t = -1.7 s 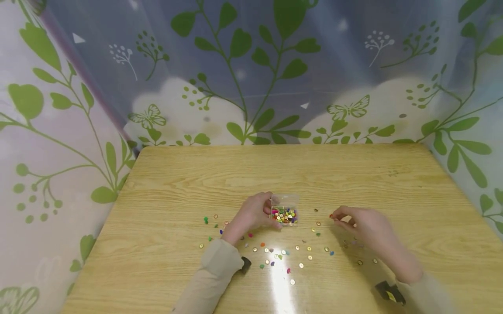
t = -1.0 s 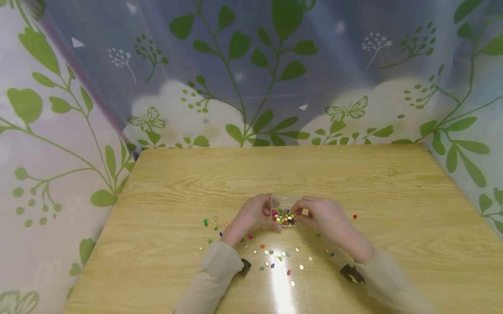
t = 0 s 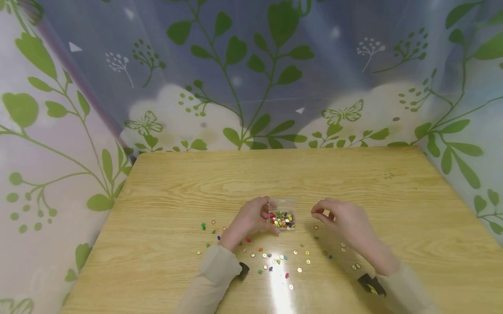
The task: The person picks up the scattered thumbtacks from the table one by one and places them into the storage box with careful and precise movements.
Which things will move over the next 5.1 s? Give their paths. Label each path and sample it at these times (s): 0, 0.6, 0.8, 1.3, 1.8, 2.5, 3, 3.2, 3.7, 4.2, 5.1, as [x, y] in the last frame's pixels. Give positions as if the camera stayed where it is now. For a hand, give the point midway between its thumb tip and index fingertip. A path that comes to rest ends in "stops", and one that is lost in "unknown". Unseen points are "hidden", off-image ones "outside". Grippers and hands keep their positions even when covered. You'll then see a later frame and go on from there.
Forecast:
gold thumbtack: hidden hidden hidden [371, 267] [343, 236] [289, 212] hidden hidden hidden hidden hidden
gold thumbtack: hidden [368, 244] [368, 244] [368, 244] [368, 244] [368, 244] [368, 244] [368, 244] [368, 244] [366, 244] [315, 224]
right hand: [309, 211] [360, 234] [363, 251] [365, 259] [338, 235] [290, 210] [306, 209] [323, 209] [355, 227] [360, 240] [314, 222]

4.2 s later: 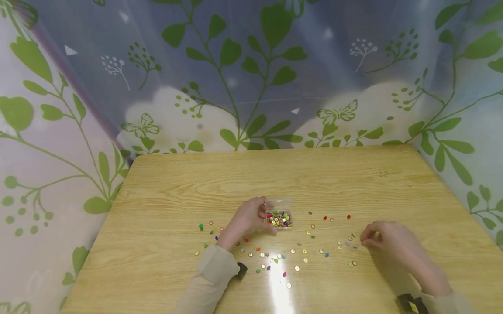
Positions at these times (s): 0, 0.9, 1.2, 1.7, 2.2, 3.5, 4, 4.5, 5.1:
gold thumbtack: [362, 242] [311, 223] [290, 213] [285, 209] hidden hidden hidden hidden hidden
red thumbtack: [348, 217] [348, 217] [348, 217] [348, 217] hidden [332, 206] [295, 210] [288, 213] hidden
right hand: [356, 238] [310, 220] [291, 211] [287, 208] [324, 198] [328, 204] [296, 210] [288, 210] [329, 209]

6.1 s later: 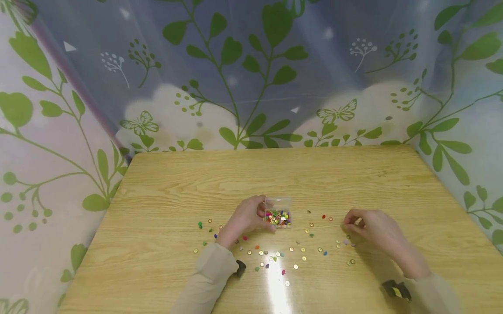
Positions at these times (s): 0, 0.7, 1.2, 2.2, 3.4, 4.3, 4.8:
green-rimmed thumbtack: [343, 226] [302, 217] [288, 217] hidden hidden hidden hidden
orange-rimmed thumbtack: [330, 218] hidden hidden [330, 218] [288, 205] hidden hidden
right hand: [340, 223] [302, 216] [288, 215] [325, 215] [289, 205] [315, 205] [319, 212]

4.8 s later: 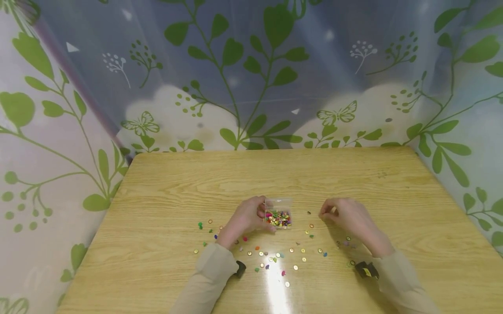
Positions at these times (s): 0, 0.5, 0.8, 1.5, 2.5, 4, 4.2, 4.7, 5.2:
red thumbtack: [321, 216] [304, 215] [291, 216] hidden hidden hidden hidden hidden hidden
gold thumbtack: [347, 238] [347, 238] [347, 238] [347, 238] [340, 226] hidden hidden hidden hidden
gold thumbtack: hidden hidden hidden [353, 246] [353, 246] hidden hidden [351, 247] [337, 228]
right hand: [319, 213] [302, 212] [290, 214] [320, 208] [337, 223] [316, 209] [331, 216] [345, 245] [336, 224]

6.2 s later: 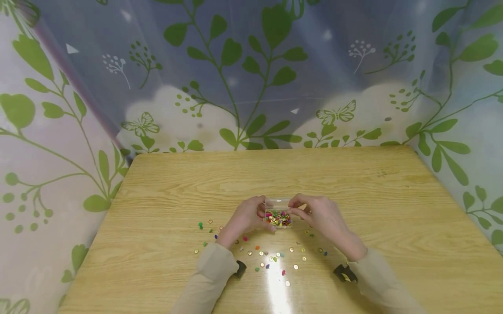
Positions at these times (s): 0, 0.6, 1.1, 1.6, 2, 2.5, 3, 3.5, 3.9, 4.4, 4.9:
lilac thumbtack: hidden hidden [344, 243] [328, 229] [300, 219] [286, 213] hidden hidden hidden hidden hidden
dark-rimmed gold thumbtack: [353, 261] [353, 261] [353, 261] [353, 261] [353, 261] [353, 261] [353, 261] [353, 261] [352, 262] [346, 252] [318, 229]
right hand: [288, 207] [322, 215] [338, 241] [325, 225] [301, 218] [287, 213] [305, 209] [336, 238] [346, 262] [342, 244] [315, 226]

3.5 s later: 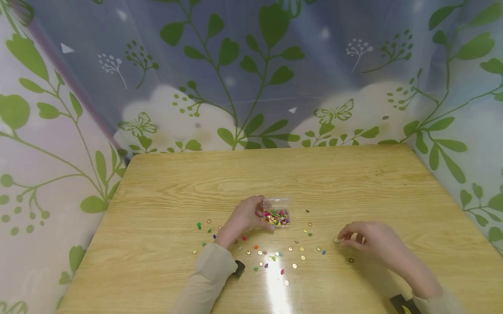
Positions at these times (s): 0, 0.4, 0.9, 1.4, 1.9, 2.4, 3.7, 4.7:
dark-rimmed gold thumbtack: [351, 260] [350, 261] [344, 250] [316, 228] [289, 211] hidden hidden hidden
yellow thumbtack: [347, 261] [347, 261] [347, 261] [347, 261] [347, 261] [347, 261] [336, 259] [290, 215]
right hand: [335, 237] [344, 260] [340, 243] [314, 226] [288, 211] [298, 211] [330, 253] [292, 215]

